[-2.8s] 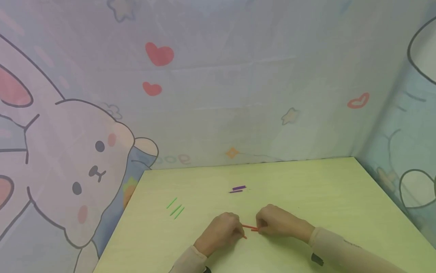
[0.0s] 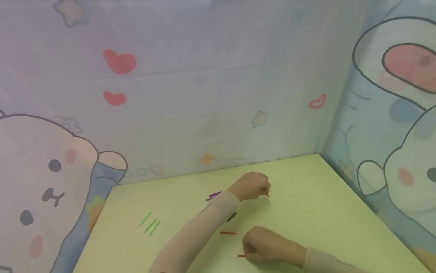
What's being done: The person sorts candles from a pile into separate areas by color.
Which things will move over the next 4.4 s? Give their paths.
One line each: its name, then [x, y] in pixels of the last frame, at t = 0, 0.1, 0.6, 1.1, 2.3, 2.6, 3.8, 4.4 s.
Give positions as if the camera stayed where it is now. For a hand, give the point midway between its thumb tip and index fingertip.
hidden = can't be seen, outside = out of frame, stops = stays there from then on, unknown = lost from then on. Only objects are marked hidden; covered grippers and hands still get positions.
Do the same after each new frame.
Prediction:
red candle: [266, 194] [269, 194] [278, 195] [281, 198] [286, 203] stops
left hand: [261, 190] [263, 189] [272, 193] [275, 197] [282, 200] [281, 198] [264, 188] [245, 188]

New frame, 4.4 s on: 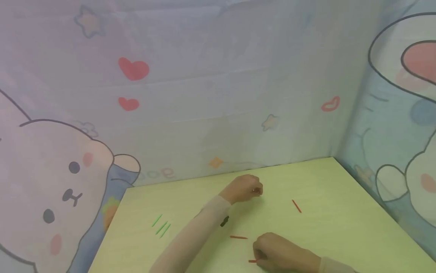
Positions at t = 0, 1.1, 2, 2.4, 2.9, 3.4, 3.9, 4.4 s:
red candle: [255, 261] [254, 261] [254, 260] [255, 261] [254, 238] [261, 216] [274, 191] [292, 186]
left hand: [255, 192] [237, 224] [238, 231] stops
right hand: [257, 254] [254, 255] [255, 255] [255, 254] [254, 236] [260, 215] [271, 192] [289, 188]

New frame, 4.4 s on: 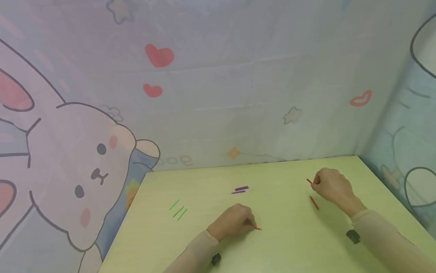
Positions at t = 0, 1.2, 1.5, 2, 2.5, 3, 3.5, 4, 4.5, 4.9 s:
red candle: [311, 183] [316, 195] [314, 196] [314, 196] [314, 196] [318, 200] stops
red candle: [256, 228] [256, 228] [256, 228] [257, 228] [256, 228] [256, 228] [257, 228] [267, 210] [286, 201] [302, 203]
left hand: [251, 222] [251, 222] [251, 222] [251, 222] [250, 222] [250, 222] [252, 221] [262, 207] [279, 198] [294, 198]
right hand: [308, 185] [312, 195] [312, 196] [312, 198] [311, 198] [307, 198] [307, 203] [296, 219] [291, 237] [289, 249]

